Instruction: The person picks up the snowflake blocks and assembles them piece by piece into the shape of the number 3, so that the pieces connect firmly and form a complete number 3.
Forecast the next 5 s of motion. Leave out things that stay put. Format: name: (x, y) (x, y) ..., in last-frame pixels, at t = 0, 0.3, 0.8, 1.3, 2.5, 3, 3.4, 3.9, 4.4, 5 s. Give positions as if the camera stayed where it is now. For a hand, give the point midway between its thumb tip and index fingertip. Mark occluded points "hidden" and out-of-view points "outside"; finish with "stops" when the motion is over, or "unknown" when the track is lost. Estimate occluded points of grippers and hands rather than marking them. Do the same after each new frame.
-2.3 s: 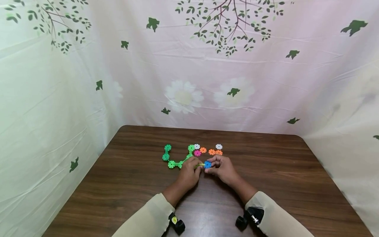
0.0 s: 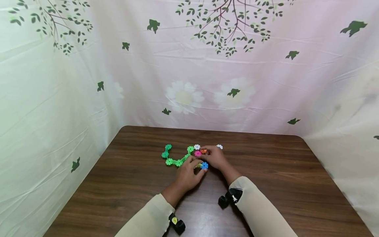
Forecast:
pink snowflake block: (198, 153) (198, 153) (197, 153) (198, 154) (206, 157) stops
right hand: (202, 153) (201, 153) (200, 154) (200, 155) (208, 159) (211, 160) stops

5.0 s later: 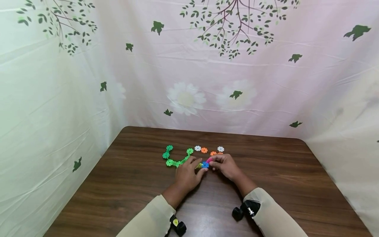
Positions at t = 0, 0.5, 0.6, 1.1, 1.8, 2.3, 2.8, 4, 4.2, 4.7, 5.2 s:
orange snowflake block: (204, 150) (204, 150) (204, 150) (204, 150) (204, 150) (204, 150) (204, 149) (205, 153) (206, 153) (210, 156) (210, 160)
right hand: (211, 164) (210, 166) (210, 166) (211, 159) (205, 151) (203, 149) (202, 149) (205, 155) (206, 155) (209, 157) (212, 160)

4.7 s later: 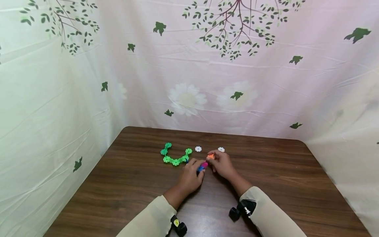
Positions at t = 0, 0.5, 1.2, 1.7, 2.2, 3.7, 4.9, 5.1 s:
green, blue and yellow snowflake block assembly: (175, 162) (175, 162) (177, 162) (177, 162) (176, 160) (177, 153) stops
orange snowflake block: (211, 157) (211, 160) (210, 162) (210, 163) (209, 164) (205, 166) stops
right hand: (210, 158) (212, 161) (212, 164) (212, 165) (210, 166) (217, 157) (217, 154) (217, 154)

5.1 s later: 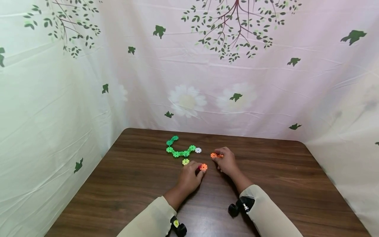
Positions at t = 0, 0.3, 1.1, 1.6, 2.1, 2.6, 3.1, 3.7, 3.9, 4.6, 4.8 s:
orange snowflake block: (214, 155) (213, 156) (213, 155) (212, 156) (211, 159) (210, 161) (208, 162) (207, 163) stops
right hand: (216, 155) (216, 156) (216, 157) (215, 158) (214, 161) (213, 164) (212, 165) (211, 166) (210, 166) (210, 164) (211, 161)

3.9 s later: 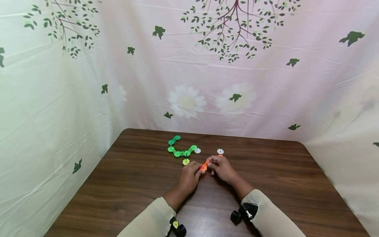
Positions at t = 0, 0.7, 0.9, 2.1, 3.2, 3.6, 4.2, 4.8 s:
white snowflake block: (198, 151) (198, 151) (198, 151) (198, 151) (199, 151) (202, 152) (208, 156) (211, 159)
right hand: (210, 166) (209, 164) (210, 161) (202, 151) (203, 153) (205, 154) (210, 156) (213, 159)

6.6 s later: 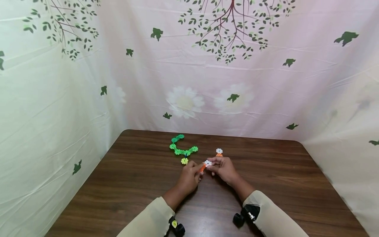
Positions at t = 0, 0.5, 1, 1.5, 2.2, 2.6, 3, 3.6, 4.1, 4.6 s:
green, blue and yellow snowflake block assembly: (178, 152) (177, 149) (178, 150) (180, 149) (182, 148) stops
orange snowflake block: (219, 155) (219, 155) (219, 155) (219, 155) (219, 156) (219, 155) (219, 156) (218, 158) (213, 160) (210, 163)
right hand: (210, 165) (210, 165) (212, 163) (222, 157) (222, 159) (224, 158) (223, 158) (221, 160) (217, 162) (213, 166)

